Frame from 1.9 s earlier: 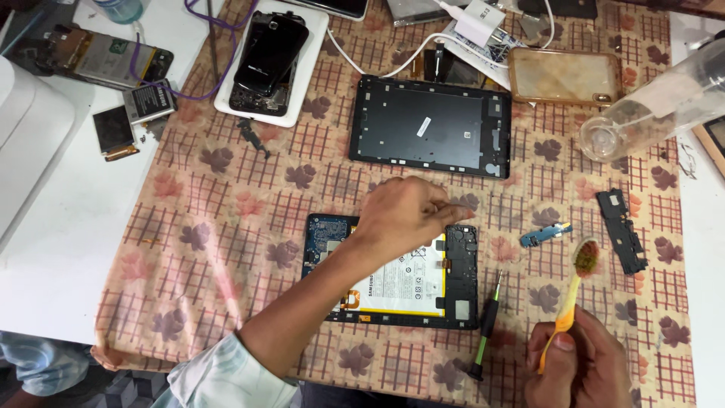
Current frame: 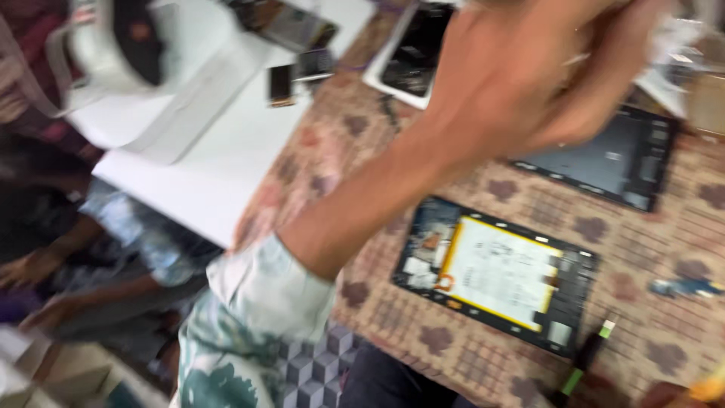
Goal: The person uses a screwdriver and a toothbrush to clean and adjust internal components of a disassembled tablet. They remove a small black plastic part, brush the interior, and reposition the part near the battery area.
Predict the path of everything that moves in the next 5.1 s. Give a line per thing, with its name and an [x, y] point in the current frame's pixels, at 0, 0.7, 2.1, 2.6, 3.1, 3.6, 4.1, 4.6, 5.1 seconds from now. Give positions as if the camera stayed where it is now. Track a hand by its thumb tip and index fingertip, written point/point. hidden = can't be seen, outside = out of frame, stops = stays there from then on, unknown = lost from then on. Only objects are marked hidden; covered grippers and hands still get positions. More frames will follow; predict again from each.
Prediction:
yellow-orange toothbrush: hidden [721, 382] outside outside [689, 268] [637, 276] [625, 276] [623, 284] [622, 286]
small blue circuit board: [685, 288] [685, 288] [685, 288] [692, 296] [603, 289] [584, 296] [595, 283] [593, 294] [594, 294]

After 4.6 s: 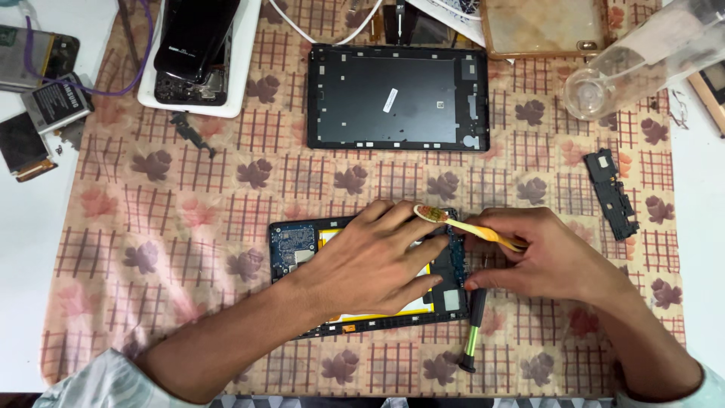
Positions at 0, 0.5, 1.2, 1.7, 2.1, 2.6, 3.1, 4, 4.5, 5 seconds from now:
yellow-orange toothbrush: [479, 231] [479, 235] [478, 239] [478, 235] [475, 229] [481, 227] [597, 192] [552, 243] [526, 207] [515, 205]
black and green screwdriver: [476, 314] [476, 314] [476, 314] [476, 314] [476, 314] [476, 314] [476, 314] [476, 314] [476, 314] [519, 304]
left hand: [436, 284]/[434, 239] [437, 290]/[439, 242] [438, 295]/[441, 257] [435, 307]/[441, 264] [436, 308]/[438, 267] [438, 301]/[439, 261] [438, 287]/[430, 248] [442, 287]/[429, 245] [443, 298]/[440, 254] [434, 276]/[431, 252]
right hand: [469, 290]/[458, 235] [467, 280]/[465, 246] [465, 270]/[462, 247] [467, 270]/[464, 250] [466, 284]/[461, 252] [469, 258]/[462, 247] [577, 186]/[524, 198] [507, 219]/[499, 223] [518, 220]/[548, 233] [542, 321]/[542, 296]

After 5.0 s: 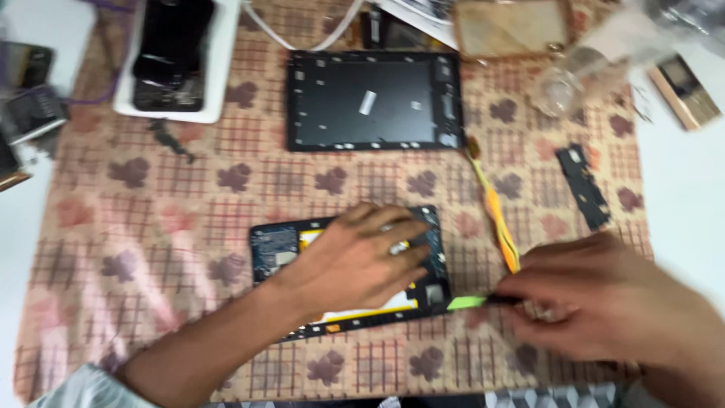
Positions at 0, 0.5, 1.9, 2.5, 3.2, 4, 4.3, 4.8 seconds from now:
black and green screwdriver: [498, 300] hidden [500, 217] [494, 219] [495, 224] [485, 223] [496, 220] [492, 219]
left hand: [417, 276]/[413, 252] [405, 276]/[410, 259] [410, 270]/[404, 255] [412, 282]/[406, 267] [421, 278]/[413, 253] [421, 285]/[415, 238] [421, 285]/[411, 246] [421, 282]/[418, 251]
right hand: [519, 314]/[519, 290] outside [462, 210]/[459, 213] [458, 215]/[457, 219] [456, 217]/[455, 224] [450, 231]/[446, 232] [456, 225]/[453, 231] [461, 222]/[454, 231]

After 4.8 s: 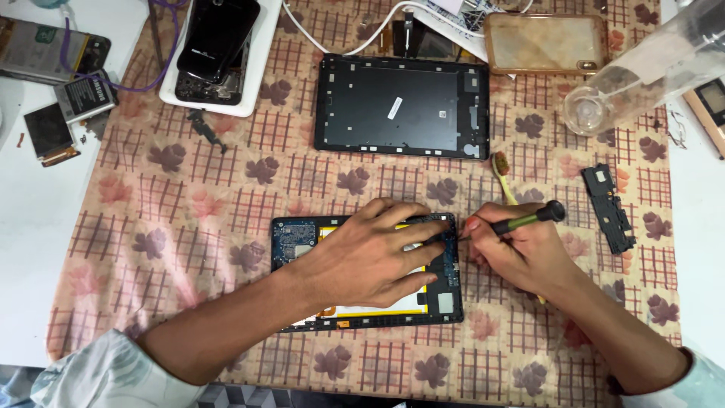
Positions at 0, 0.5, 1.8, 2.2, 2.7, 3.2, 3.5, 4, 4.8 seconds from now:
black and green screwdriver: [510, 224] [515, 230] [513, 244] [508, 241] [499, 246] [504, 254] [477, 307] [509, 254] [503, 256]
left hand: [432, 282]/[431, 251] [430, 293]/[432, 260] [431, 293]/[436, 265] [434, 286]/[433, 243] [432, 287]/[430, 254] [429, 281]/[428, 256] [425, 284]/[428, 255] [428, 290]/[432, 263] [420, 306]/[431, 274]
right hand: [478, 227]/[470, 236] [473, 230]/[475, 234] [479, 255]/[482, 245] [471, 252]/[473, 247] [459, 254]/[461, 251] [472, 269]/[475, 267] [450, 297]/[461, 287] [481, 266]/[483, 267] [475, 278]/[477, 277]

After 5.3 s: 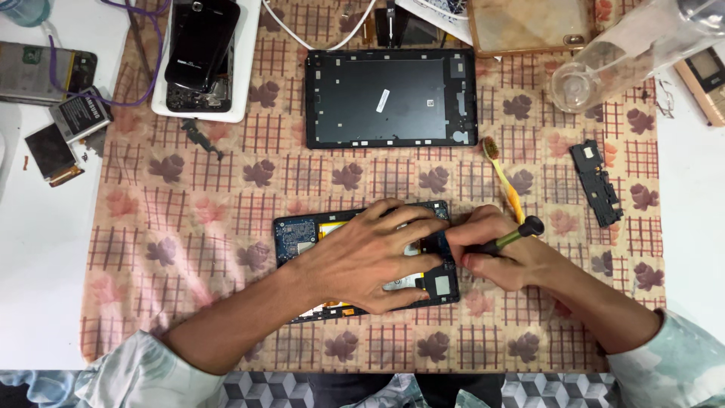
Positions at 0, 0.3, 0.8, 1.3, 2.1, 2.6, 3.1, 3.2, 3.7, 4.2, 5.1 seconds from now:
black and green screwdriver: [494, 245] [495, 251] [507, 209] [502, 215] [493, 211] [503, 234] [480, 342] [470, 345] [460, 327] [465, 338] [461, 325]
left hand: [422, 299]/[431, 264] [421, 298]/[431, 264] [425, 267]/[419, 235] [424, 258]/[416, 244] [414, 260]/[418, 244] [416, 266]/[425, 245] [421, 279]/[434, 246] [424, 283]/[435, 247] stops
right hand: [470, 266]/[471, 266] [470, 267]/[469, 269] [472, 210]/[465, 217] [467, 211]/[460, 217] [469, 204]/[462, 218] [468, 234]/[466, 229] [470, 332]/[475, 303] [463, 333]/[471, 309] [452, 323]/[461, 303] [460, 323]/[465, 309] [456, 316]/[460, 300]

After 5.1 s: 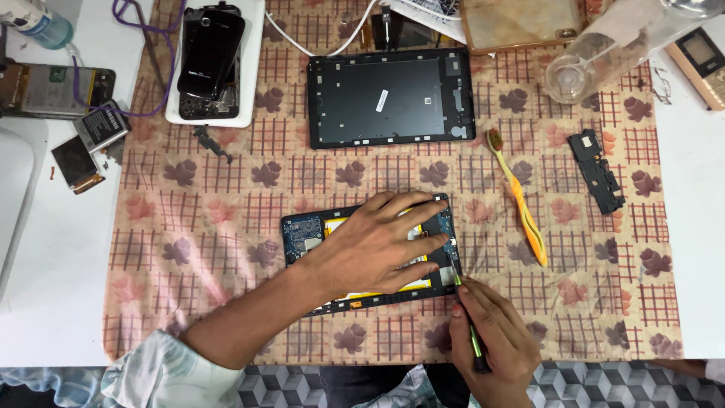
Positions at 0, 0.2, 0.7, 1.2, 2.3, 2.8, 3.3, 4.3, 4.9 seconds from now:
black and green screwdriver: [467, 312] [465, 312] [464, 311] [464, 314] [488, 310] [475, 285] [474, 274] [500, 308] [489, 315]
left hand: [434, 272]/[437, 241] [433, 272]/[437, 241] [433, 272]/[436, 241] [433, 274]/[436, 243] [430, 251]/[429, 231] [434, 248]/[430, 205] [429, 253]/[428, 210] [435, 249]/[433, 206] [436, 249]/[432, 208]
right hand: [461, 304]/[464, 287] [461, 301]/[461, 286] [459, 304]/[461, 285] [459, 302]/[460, 285] [476, 295]/[475, 273] [467, 275]/[469, 252] [462, 264]/[465, 239] [490, 286]/[486, 270] [482, 297]/[478, 282]

